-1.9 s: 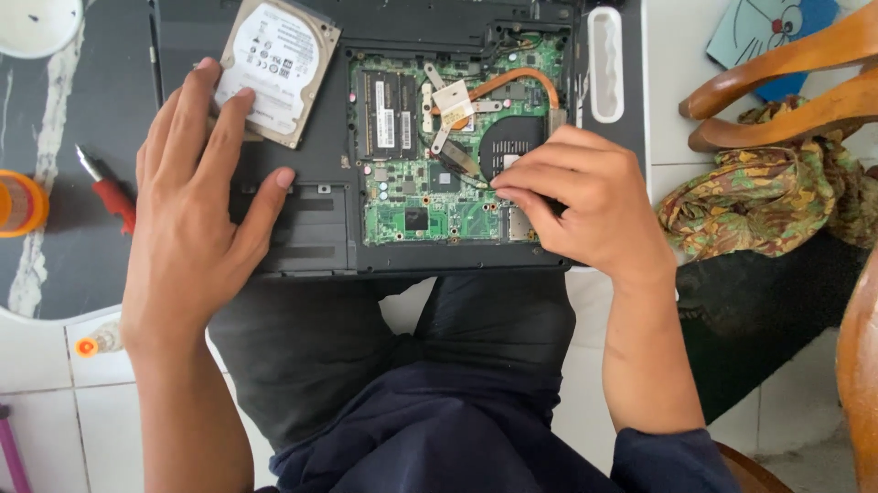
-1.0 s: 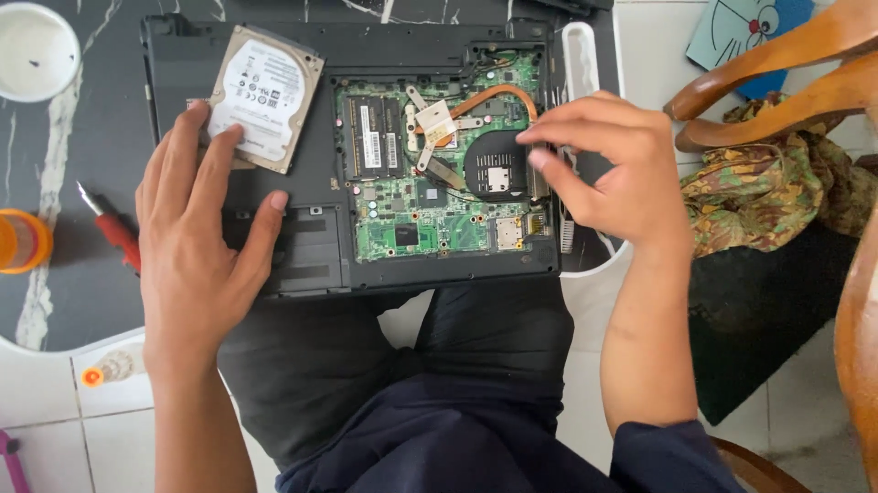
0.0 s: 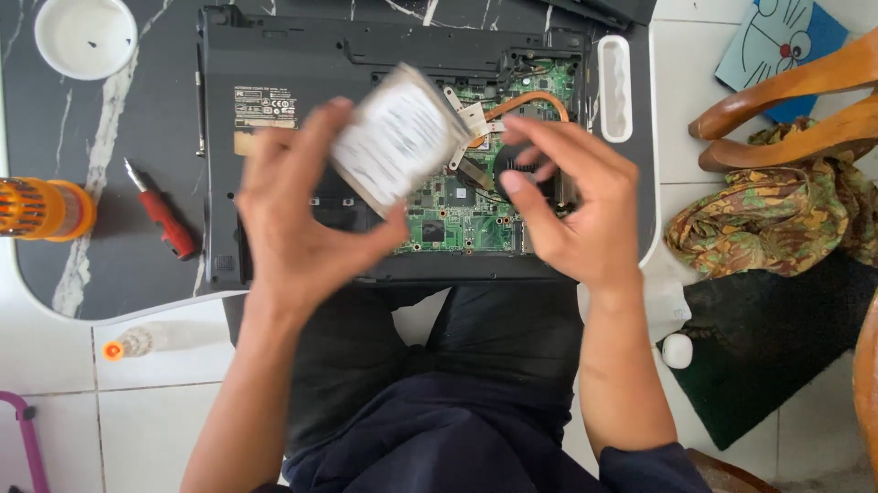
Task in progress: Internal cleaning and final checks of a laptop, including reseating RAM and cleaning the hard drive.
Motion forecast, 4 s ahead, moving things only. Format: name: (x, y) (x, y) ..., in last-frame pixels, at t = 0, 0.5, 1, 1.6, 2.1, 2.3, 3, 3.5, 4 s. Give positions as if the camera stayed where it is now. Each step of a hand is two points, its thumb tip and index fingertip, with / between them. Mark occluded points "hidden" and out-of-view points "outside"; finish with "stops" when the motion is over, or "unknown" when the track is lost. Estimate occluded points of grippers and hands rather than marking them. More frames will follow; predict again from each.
2.5-inch laptop hard drive: (398, 140) (455, 206) (459, 187) (451, 192) (436, 182) (443, 187) stops
white toothbrush: (600, 185) (600, 185) (600, 185) (600, 185) (600, 185) (600, 185) (600, 185) (603, 202) (658, 178)
small green-handled tool: (635, 233) (635, 233) (635, 233) (617, 210) (604, 195) (607, 203) (616, 217) (615, 199) (615, 199)
left hand: (387, 203)/(342, 99) (400, 260)/(445, 198) (426, 212)/(439, 180) (433, 237)/(428, 176) (438, 223)/(430, 141) (447, 227)/(442, 152) (441, 224)/(436, 150) (439, 222)/(433, 150) (440, 221)/(438, 156)
right hand: (505, 182)/(506, 122) (502, 224)/(505, 154) (528, 182)/(526, 187) (610, 147)/(610, 126) (610, 206)/(612, 187) (608, 194)/(611, 167) (598, 209)/(602, 191) (598, 229)/(609, 193) (645, 220)/(644, 168)

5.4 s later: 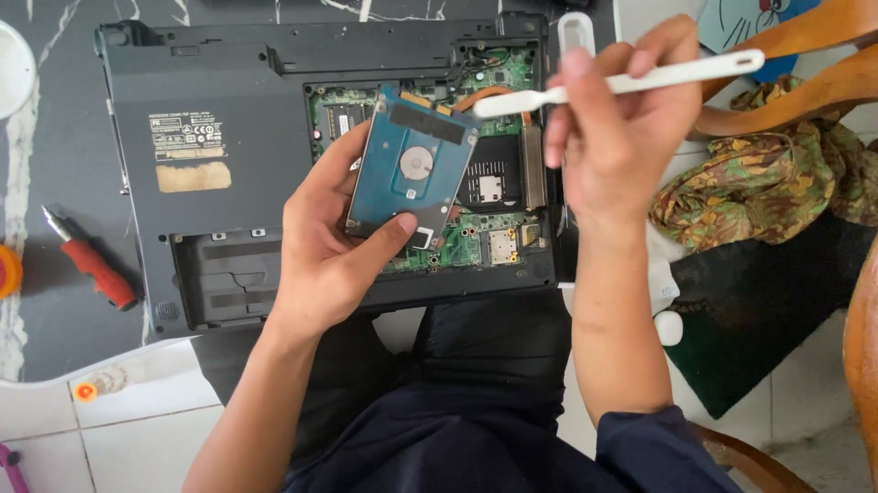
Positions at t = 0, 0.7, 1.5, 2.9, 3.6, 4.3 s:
2.5-inch laptop hard drive: (412, 170) (428, 197) (417, 189) (407, 145) (450, 172) (471, 207)
white toothbrush: (620, 84) (578, 108) (584, 120) (544, 138) (585, 118) (555, 132)
left hand: (409, 227)/(387, 125) (401, 248)/(415, 153) (402, 244)/(404, 141) (379, 219)/(369, 125) (408, 228)/(410, 154) (422, 228)/(434, 211)
right hand: (575, 66)/(635, 66) (557, 95)/(603, 79) (558, 116)/(601, 89) (518, 147)/(572, 108) (589, 99)/(632, 86) (539, 142)/(591, 105)

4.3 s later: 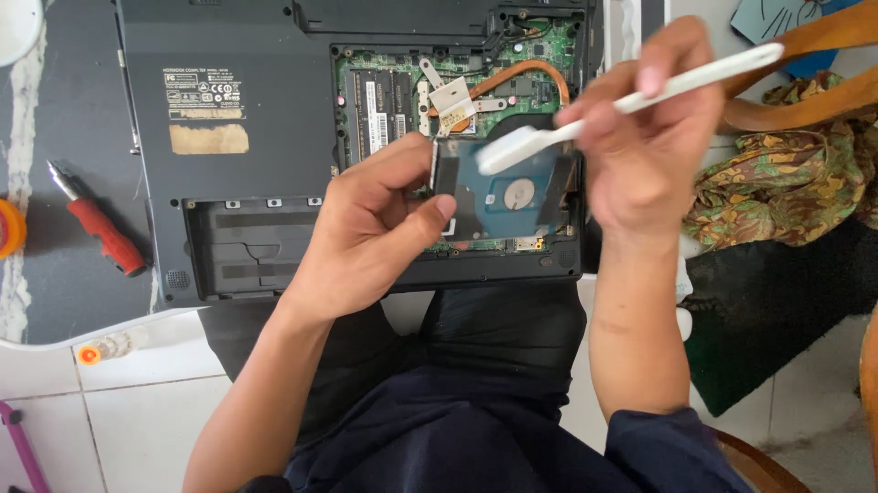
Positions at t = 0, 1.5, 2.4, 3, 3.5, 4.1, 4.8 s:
2.5-inch laptop hard drive: (502, 189) (439, 147) (455, 148) (469, 163) (470, 166) (428, 159) (425, 162)
white toothbrush: (630, 105) (638, 92) (656, 92) (646, 110) (678, 94) (654, 86) (639, 89)
left hand: (448, 209)/(462, 191) (379, 161)/(402, 128) (393, 163)/(417, 123) (413, 171)/(434, 138) (409, 178)/(431, 151) (432, 174)/(402, 116) (426, 172)/(403, 113)
right hand: (582, 122)/(642, 84) (595, 88)/(652, 77) (639, 83)/(690, 71) (607, 115)/(663, 97) (667, 82)/(704, 81) (650, 71)/(673, 69) (610, 89)/(656, 73)

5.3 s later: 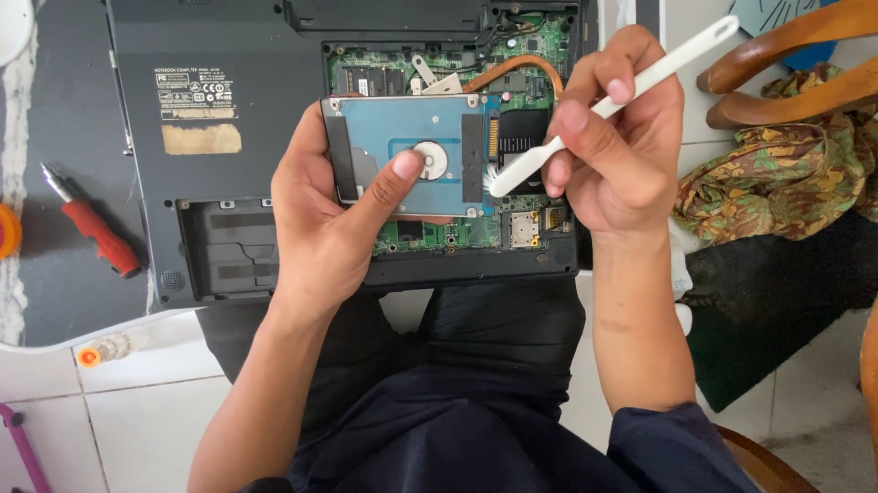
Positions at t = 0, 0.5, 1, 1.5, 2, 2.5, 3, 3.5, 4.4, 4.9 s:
2.5-inch laptop hard drive: (412, 155) (421, 161) (421, 164) (415, 162) (412, 154) (423, 161) (433, 165) (426, 157) (425, 158) (415, 154)
white toothbrush: (613, 104) (610, 104) (641, 87) (643, 96) (635, 95) (632, 103) (661, 79) (667, 73) (643, 86) (648, 105)
left hand: (411, 163)/(390, 112) (419, 167)/(399, 110) (417, 172)/(398, 114) (410, 170)/(395, 114) (412, 161)/(386, 106) (425, 172)/(388, 109) (437, 176)/(397, 112) (429, 171)/(392, 107) (421, 165)/(398, 104) (409, 163)/(389, 104)
right hand: (564, 118)/(621, 94) (572, 118)/(623, 90) (611, 89)/(657, 79) (604, 98)/(652, 88) (581, 114)/(638, 95) (589, 119)/(640, 105) (649, 74)/(685, 68) (647, 55)/(687, 66) (610, 84)/(653, 80) (629, 83)/(654, 79)

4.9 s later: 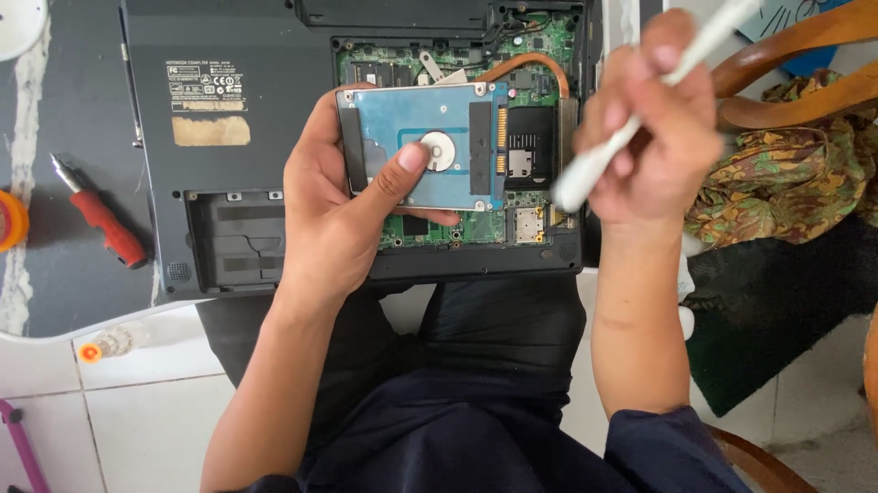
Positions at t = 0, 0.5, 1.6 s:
2.5-inch laptop hard drive: (421, 147) (420, 138) (466, 171)
white toothbrush: (652, 99) (583, 140) (585, 156)
left hand: (416, 155)/(396, 98) (437, 184)/(359, 58) (481, 250)/(462, 102)
right hand: (633, 77)/(658, 73) (519, 162)/(509, 139) (523, 204)/(523, 171)

